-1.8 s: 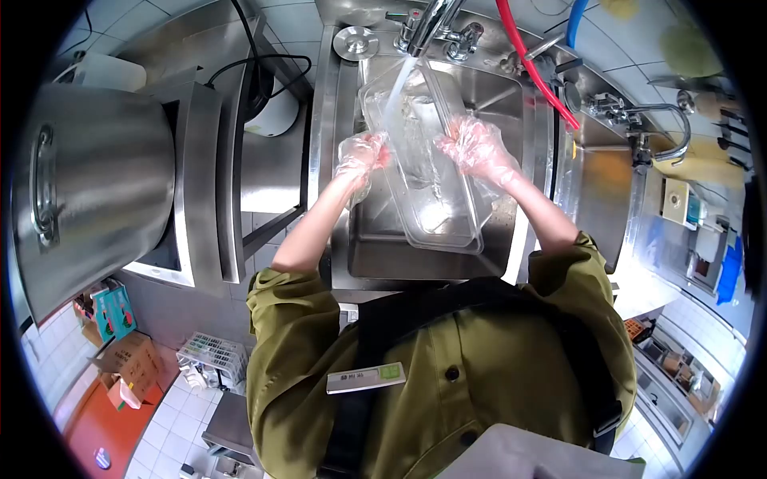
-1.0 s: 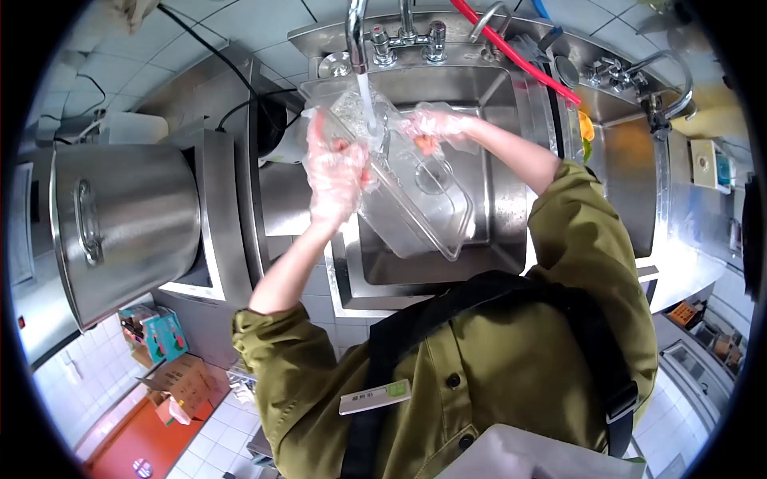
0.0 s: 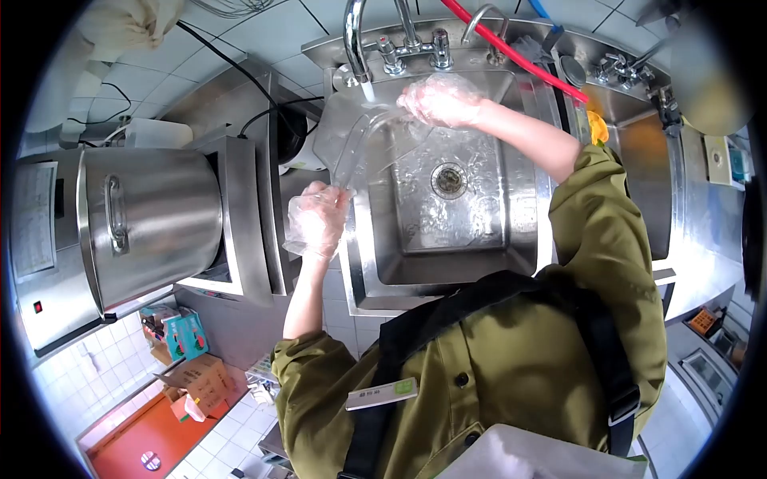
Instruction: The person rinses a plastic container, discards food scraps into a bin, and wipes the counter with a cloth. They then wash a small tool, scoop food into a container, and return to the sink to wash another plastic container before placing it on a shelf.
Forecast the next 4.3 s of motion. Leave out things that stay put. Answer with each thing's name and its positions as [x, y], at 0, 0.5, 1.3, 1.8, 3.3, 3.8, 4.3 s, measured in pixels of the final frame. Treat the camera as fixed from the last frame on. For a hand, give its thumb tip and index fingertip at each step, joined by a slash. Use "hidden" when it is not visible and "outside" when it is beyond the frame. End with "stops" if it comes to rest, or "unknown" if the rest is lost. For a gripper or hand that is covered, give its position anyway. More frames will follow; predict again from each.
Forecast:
clear plastic container: [369, 141] [422, 164] [414, 136] [394, 140] hidden hidden hidden
left hand: [346, 193]/[338, 196] [373, 126]/[376, 134] [365, 190]/[359, 190] [372, 125]/[375, 120] unknown
right hand: [412, 111]/[415, 106] [429, 104]/[438, 94] [464, 80]/[462, 84] [428, 139]/[434, 137] unknown

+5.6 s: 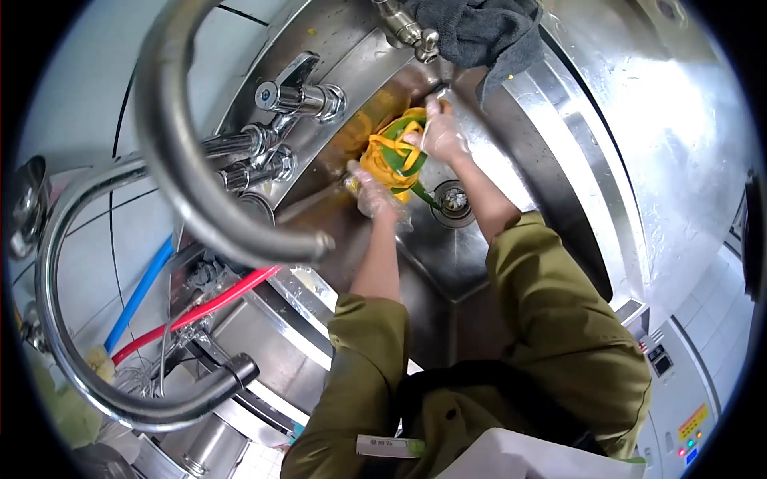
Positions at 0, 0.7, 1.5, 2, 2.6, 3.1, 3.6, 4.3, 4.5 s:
large pile of yellow and green peels: [397, 152] [415, 163] [399, 462] outside [473, 477] [547, 473] hidden hidden hidden
gray trash bin lid: hidden hidden outside outside outside outside [534, 467] stops
left hand: [360, 165]/[366, 174] [411, 169]/[413, 162] outside/[372, 477] outside outside/[475, 473] outside [437, 441]/[440, 438] [427, 44]/[407, 36] [439, 44]/[417, 42]
right hand: [410, 133]/[431, 108] [426, 163]/[420, 157] [404, 469]/[389, 452] outside outside/[469, 478] outside [696, 150]/[672, 147] [490, 8]/outside [482, 15]/[474, 4]

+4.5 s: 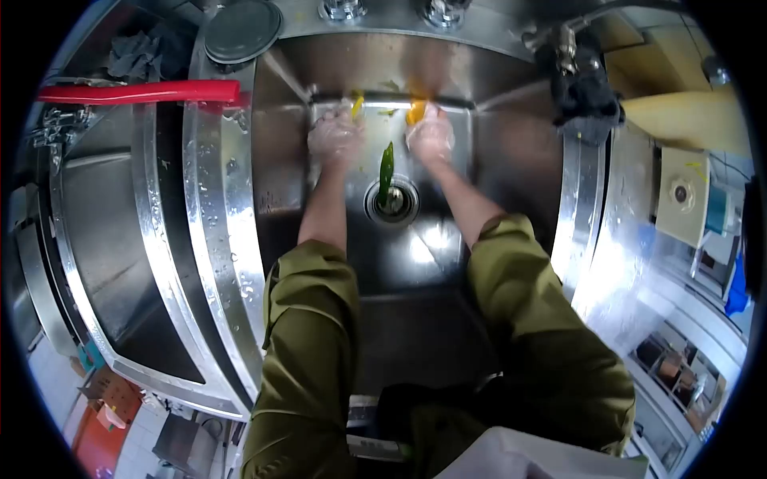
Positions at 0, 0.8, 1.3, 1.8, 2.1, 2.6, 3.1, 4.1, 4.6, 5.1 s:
small handful of yellow and green peels: [416, 114] [378, 160] [391, 162] [341, 221] [330, 243] [245, 359] outside [225, 471] hidden hidden
metal sink strainer: [391, 201] [391, 201] [391, 201] [391, 201] [391, 201] [389, 196] [391, 215] [140, 460] [187, 463] outside
left hand: [359, 123]/[346, 108] [327, 161]/[325, 163] [315, 203]/[322, 203] [322, 217]/[345, 206] [296, 220]/[318, 212] [186, 318]/[195, 326] outside [223, 472]/[219, 473] outside outside
right hand: [421, 124]/[427, 110] [382, 172]/[387, 174] [382, 176]/[379, 171] [325, 252]/[359, 209] [411, 200]/[417, 192] [382, 230]/[392, 225] [406, 234]/[409, 224] [151, 464]/[146, 461] [194, 469]/[192, 465] outside

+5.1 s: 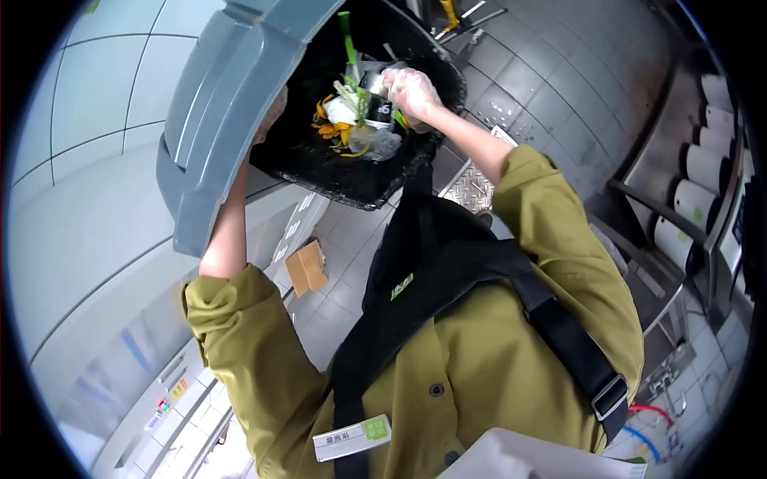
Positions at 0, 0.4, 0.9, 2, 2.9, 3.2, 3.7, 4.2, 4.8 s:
gray trash bin lid: [228, 114] [181, 127] [178, 99] [356, 105] [356, 105] [356, 105] [356, 105] [356, 105] [379, 94]
metal sink strainer: [381, 84] [345, 124] [349, 140] [531, 394] hidden hidden hidden hidden hidden
left hand: [278, 78]/[272, 83] [269, 76]/[267, 73] [292, 101]/[287, 104] [548, 290]/[546, 292] [580, 433]/[582, 428] [586, 432]/[589, 430] [572, 328]/[581, 311] [583, 139]/[587, 153] [434, 134]/[440, 116]
right hand: [390, 87]/[392, 91] [361, 148]/[365, 152] [368, 134]/[370, 137] [528, 402]/[528, 399] [564, 448]/[565, 447] [610, 425]/[611, 420] [568, 342]/[560, 326] [592, 205]/[595, 200] [551, 127]/[550, 116]

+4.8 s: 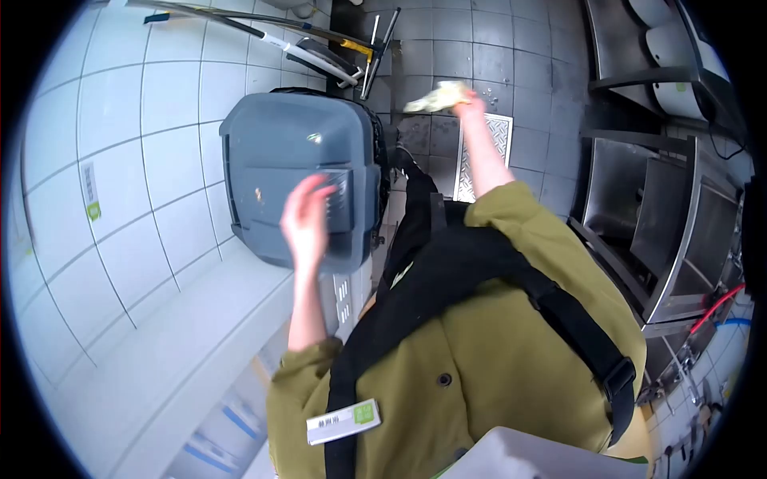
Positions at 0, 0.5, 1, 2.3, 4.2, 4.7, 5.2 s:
dark gray cloth: [647, 396] [647, 396] [647, 396] [620, 415] [559, 431] [524, 453] [580, 428]
left hand: [319, 195]/[317, 181] [266, 87]/[267, 68] [657, 365]/[662, 363] [658, 382]/[656, 380] [593, 450]/[599, 446] [603, 403]/[610, 395] [597, 406]/[602, 400]
right hand: [465, 92]/[457, 84] [470, 141]/[471, 127] [632, 352]/[634, 346] [618, 426]/[620, 425] [560, 428]/[560, 432] [522, 451]/[527, 453] [575, 429]/[579, 426]

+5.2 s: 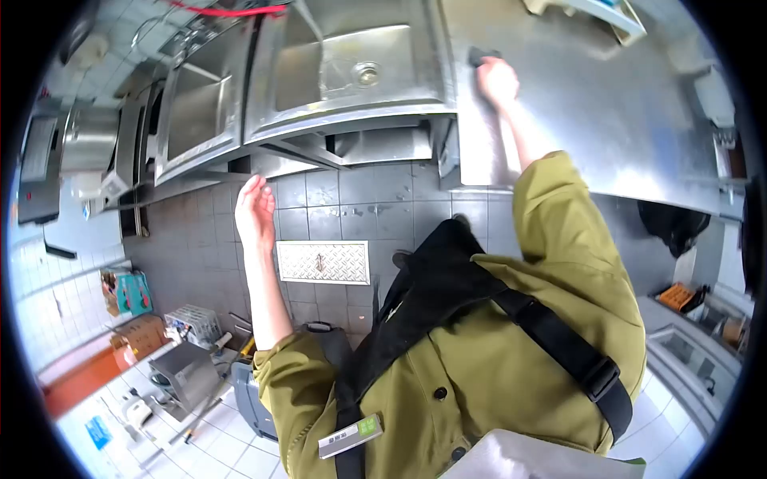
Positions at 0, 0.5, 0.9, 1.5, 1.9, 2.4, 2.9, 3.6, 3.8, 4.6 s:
dark gray cloth: [484, 59] [268, 113] [246, 47] [235, 21] [258, 23] [270, 13] outside [310, 31] [320, 5] [308, 16]
left hand: [253, 186]/[255, 177] [203, 174]/[204, 171] [180, 186]/[179, 183] [161, 186]/[163, 183] [232, 16]/[234, 12] outside outside outside outside [302, 9]/[300, 9]
right hand: [481, 71]/[480, 65] [274, 129]/[264, 123] [246, 55]/[243, 53] [232, 35]/[232, 31] [246, 40]/[247, 29] [257, 15]/[261, 7] outside [308, 15]/[310, 16] outside outside

